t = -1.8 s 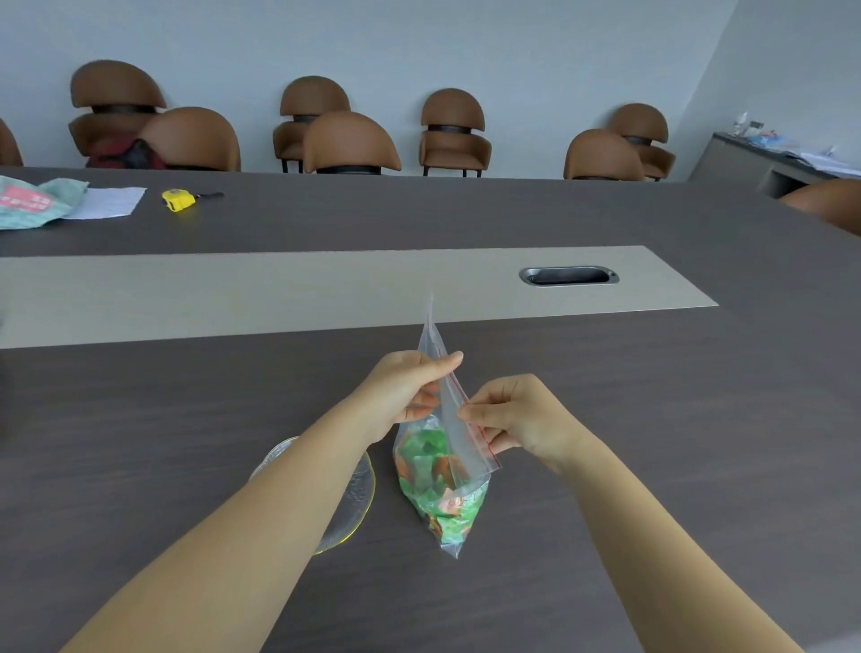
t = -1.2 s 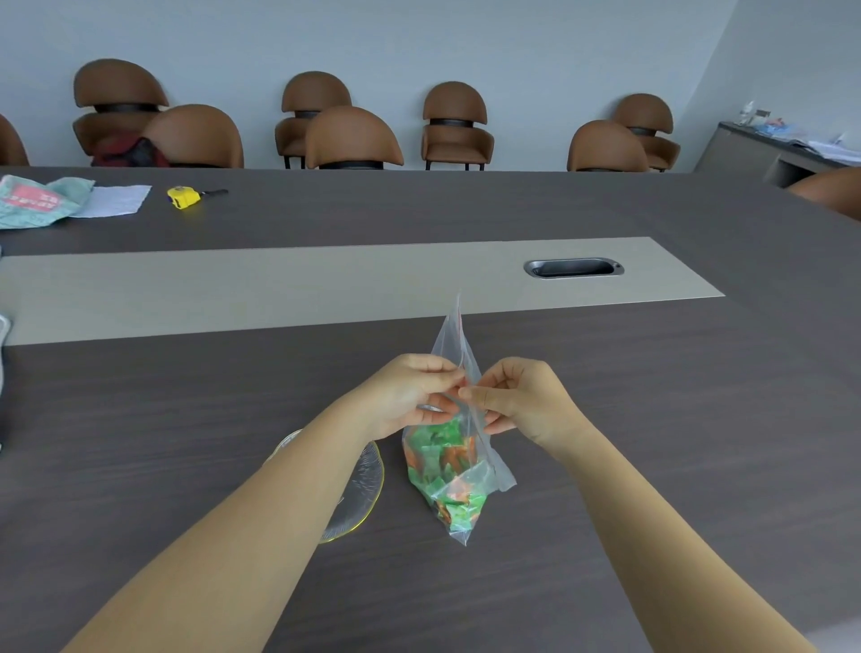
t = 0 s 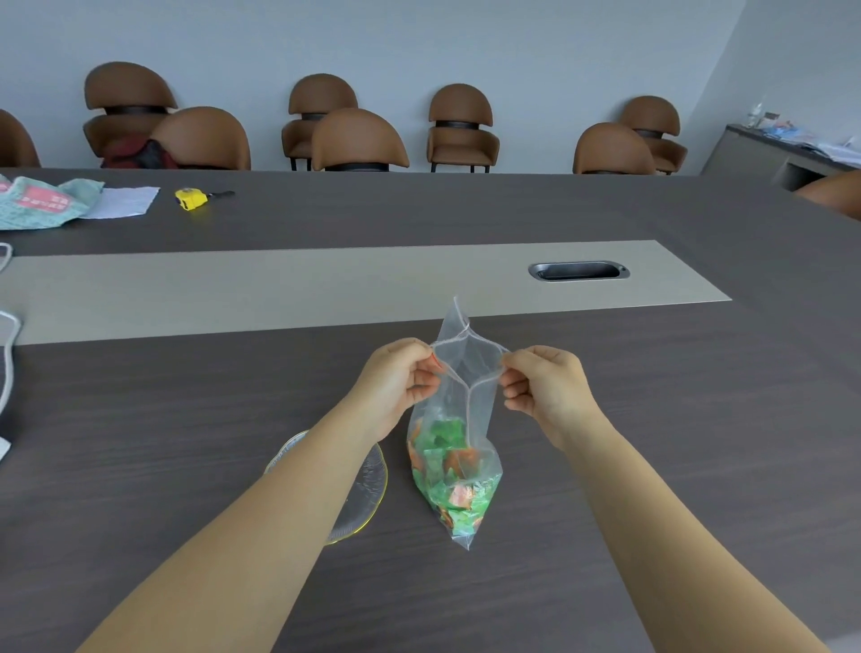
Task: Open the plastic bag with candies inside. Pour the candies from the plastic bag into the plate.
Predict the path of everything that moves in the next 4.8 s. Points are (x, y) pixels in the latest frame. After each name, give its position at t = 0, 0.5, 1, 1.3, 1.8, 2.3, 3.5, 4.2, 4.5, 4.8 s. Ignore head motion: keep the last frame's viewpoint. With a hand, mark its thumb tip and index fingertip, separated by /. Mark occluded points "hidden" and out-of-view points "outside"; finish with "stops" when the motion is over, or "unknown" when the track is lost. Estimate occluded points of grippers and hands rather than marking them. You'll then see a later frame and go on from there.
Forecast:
clear plastic zip bag: (457, 431) (451, 385) (455, 401) (470, 404) (482, 417) (466, 411) (328, 542) (345, 539) (322, 542) (306, 553)
pile of green and orange candies: (453, 477) (442, 443) (448, 456) (461, 470) (474, 478) (474, 475) (330, 624) (334, 633) (320, 625) (308, 627)
left hand: (429, 352)/(434, 360) (358, 307)/(367, 314) (445, 406)/(441, 369) (449, 418)/(445, 393) (448, 396)/(453, 402) (442, 435)/(418, 422) (285, 550)/(296, 567) outside/(283, 623) (273, 643)/(293, 615) (257, 608)/(283, 592)
right hand: (502, 358)/(502, 369) (546, 328)/(550, 336) (508, 338)/(505, 343) (516, 336)/(514, 338) (525, 334)/(527, 340) (495, 417)/(491, 414) (368, 505)/(385, 525) (379, 624)/(388, 588) (363, 578)/(374, 581) (358, 552)/(349, 576)

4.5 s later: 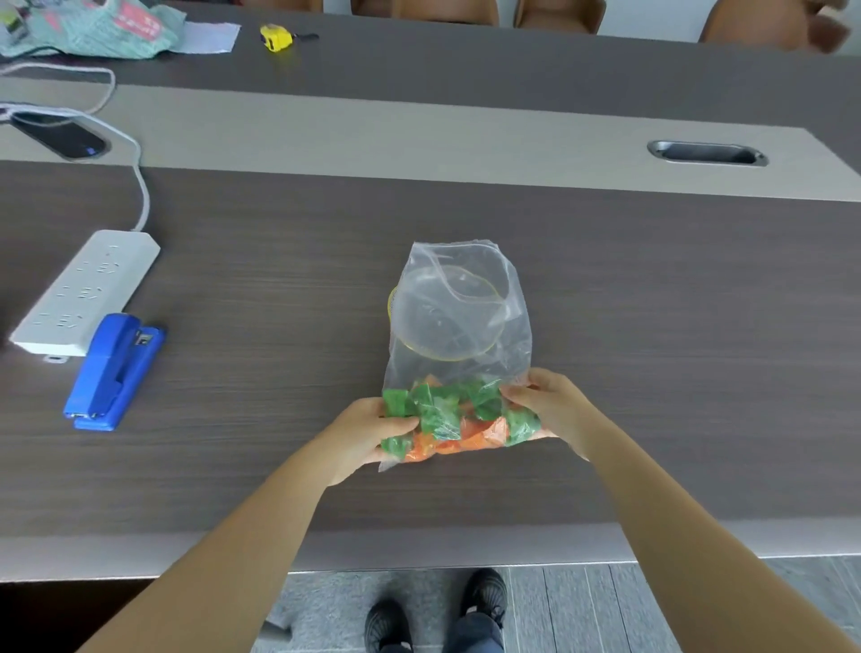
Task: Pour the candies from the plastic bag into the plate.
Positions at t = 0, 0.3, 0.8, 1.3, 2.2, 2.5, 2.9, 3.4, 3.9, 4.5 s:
clear plastic zip bag: (457, 353) (454, 352) (455, 340) (460, 316) (464, 280) (466, 270) (463, 257) (462, 291) (464, 264) (468, 217)
pile of green and orange candies: (455, 417) (457, 408) (463, 376) (458, 328) (453, 319) (457, 313) (450, 312) (451, 333) (447, 318) (449, 312)
left hand: (418, 422)/(429, 407) (415, 386)/(429, 382) (431, 379)/(440, 359) (426, 344)/(437, 313) (397, 244)/(395, 265) (410, 250)/(400, 257) (413, 226)/(389, 205) (423, 273)/(420, 274) (415, 230)/(407, 222) (418, 179)/(409, 170)
right hand: (497, 385)/(499, 395) (505, 356)/(491, 378) (508, 351)/(498, 369) (531, 314)/(530, 323) (542, 252)/(543, 273) (535, 258)/(552, 254) (531, 243)/(528, 218) (518, 264)/(519, 262) (528, 221)/(546, 213) (545, 188)/(564, 180)

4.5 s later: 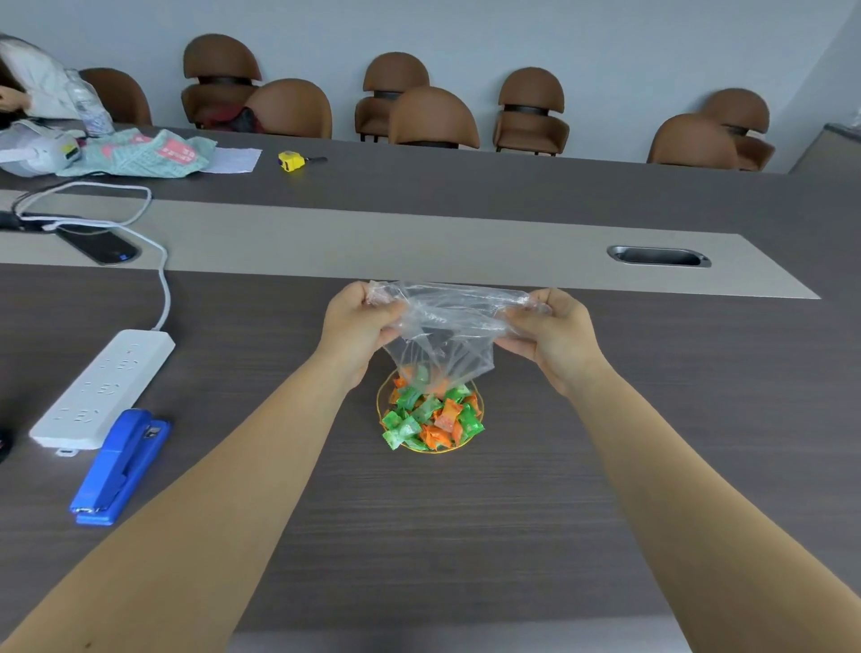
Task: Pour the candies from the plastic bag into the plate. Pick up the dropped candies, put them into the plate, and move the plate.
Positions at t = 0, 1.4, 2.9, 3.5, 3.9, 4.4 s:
clear plastic zip bag: (445, 330) (577, 359) (609, 399) stops
gold-rimmed glass plate: (430, 411) (430, 411) (430, 411) (430, 411) (433, 366) (413, 265)
pile of green and orange candies: (432, 413) (432, 413) (432, 413) (432, 413) (434, 364) (415, 263)
green wrapped candy: hidden hidden (372, 447) (400, 393) hidden hidden
left hand: (403, 305)/(395, 301) (563, 352)/(567, 334) (366, 449)/(359, 432) (407, 393)/(378, 365) (396, 359)/(398, 367) (383, 266)/(386, 271)
right hand: (504, 313)/(517, 310) (667, 370)/(653, 347) (541, 456)/(553, 441) (479, 411)/(488, 394) (468, 373)/(472, 371) (442, 271)/(445, 271)

